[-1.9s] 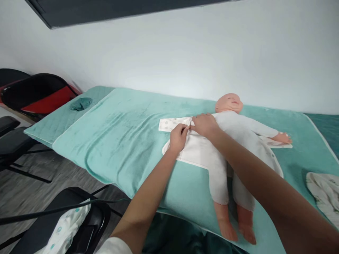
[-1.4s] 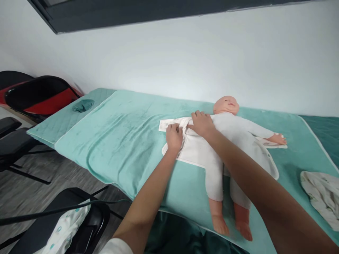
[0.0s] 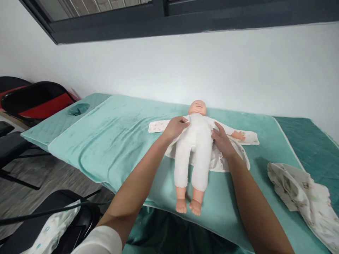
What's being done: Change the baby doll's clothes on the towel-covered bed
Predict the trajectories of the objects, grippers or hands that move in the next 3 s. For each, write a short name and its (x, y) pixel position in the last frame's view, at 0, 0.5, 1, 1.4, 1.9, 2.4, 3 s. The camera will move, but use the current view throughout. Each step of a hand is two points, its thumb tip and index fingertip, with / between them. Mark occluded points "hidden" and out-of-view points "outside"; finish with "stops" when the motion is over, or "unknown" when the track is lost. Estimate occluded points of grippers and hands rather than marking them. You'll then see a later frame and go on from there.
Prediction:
left hand: (190, 123)/(189, 126) (190, 128)/(193, 125) (194, 120)/(194, 120) (198, 121)/(200, 123) (173, 152)/(176, 151) (172, 158)/(173, 158) (192, 137)/(190, 125)
right hand: (211, 131)/(214, 123) (211, 132)/(215, 124) (211, 133)/(214, 124) (211, 134)/(213, 124) (212, 132)/(213, 138) (208, 135)/(209, 136) (244, 132)/(243, 130)

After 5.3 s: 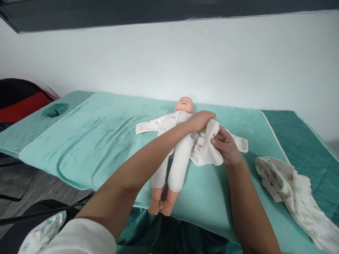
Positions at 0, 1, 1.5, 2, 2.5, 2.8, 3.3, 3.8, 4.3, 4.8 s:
baby doll: hidden (177, 142) (177, 142) (177, 142) (177, 142) (178, 142) (181, 134) (180, 134) (173, 140) (173, 140)
white patterned baby shirt: (196, 138) (181, 135) (184, 135) (184, 136) (182, 136) (183, 136) (185, 130) stops
white patterned baby pants: (292, 193) (292, 193) (292, 193) (292, 193) (292, 193) (292, 193) (292, 193) (292, 193) (292, 193) (303, 195)
right hand: (212, 138)/(211, 132) (199, 161)/(196, 152) (195, 161)/(196, 158) (201, 162)/(206, 159) (206, 149)/(203, 146) (197, 133)/(192, 132) (204, 124)/(198, 122) (237, 132)/(234, 128) (227, 171)/(236, 164) (272, 187)/(281, 178)

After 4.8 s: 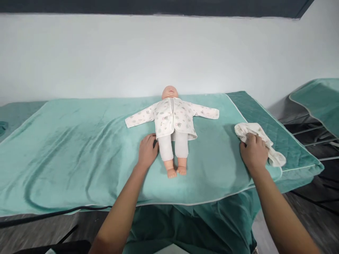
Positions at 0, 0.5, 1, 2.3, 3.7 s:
white patterned baby pants: (260, 140) (211, 167) hidden outside (167, 167)
left hand: (158, 143)/(159, 140) (159, 158)/(161, 154) (114, 252)/(110, 218) (173, 196)/(171, 172) (167, 144)/(171, 137)
right hand: (243, 142)/(247, 134) (202, 149)/(208, 151) unknown

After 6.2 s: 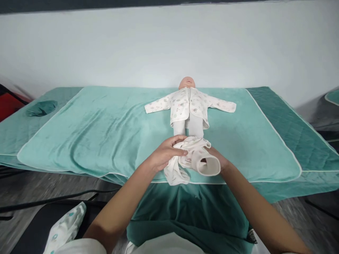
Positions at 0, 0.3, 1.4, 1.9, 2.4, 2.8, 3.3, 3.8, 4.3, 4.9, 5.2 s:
white patterned baby pants: (188, 158) (186, 154) (185, 137) (183, 131) (185, 130) (186, 132) (184, 130) (189, 131) (190, 130) (192, 143) (194, 151)
left hand: (190, 154)/(190, 140) (189, 144)/(190, 133) (187, 124)/(184, 123) (187, 114)/(182, 115) (187, 108)/(183, 112) (187, 108)/(185, 116) (184, 111)/(181, 114) (186, 113)/(186, 115) (193, 119)/(190, 122) (190, 135)/(191, 142) (191, 153)/(191, 150)

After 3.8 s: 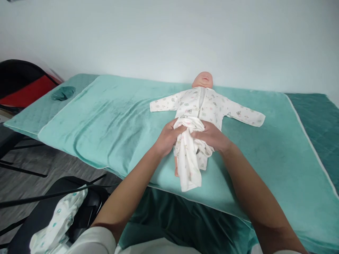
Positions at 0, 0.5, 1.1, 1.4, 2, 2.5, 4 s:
white patterned baby pants: (190, 148) (192, 147) (191, 162) (195, 170) (188, 164) (187, 161) (189, 163)
left hand: (190, 125)/(191, 125) (197, 137)/(195, 136) (188, 160)/(189, 165) (185, 182)/(187, 173) (173, 165)/(173, 166) (169, 151)/(168, 155) (171, 165)/(179, 161)
right hand: (190, 135)/(186, 129) (191, 129)/(188, 126) (187, 148)/(185, 146) (190, 151)/(187, 154) (184, 151)/(192, 151) (183, 156)/(182, 148) (188, 153)/(183, 149)

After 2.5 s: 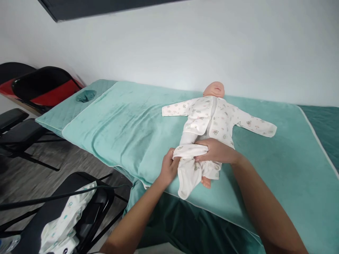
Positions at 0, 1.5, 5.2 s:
white patterned baby pants: (193, 167) (196, 169) (195, 157)
left hand: (180, 154)/(178, 158) (182, 167)/(188, 164) unknown

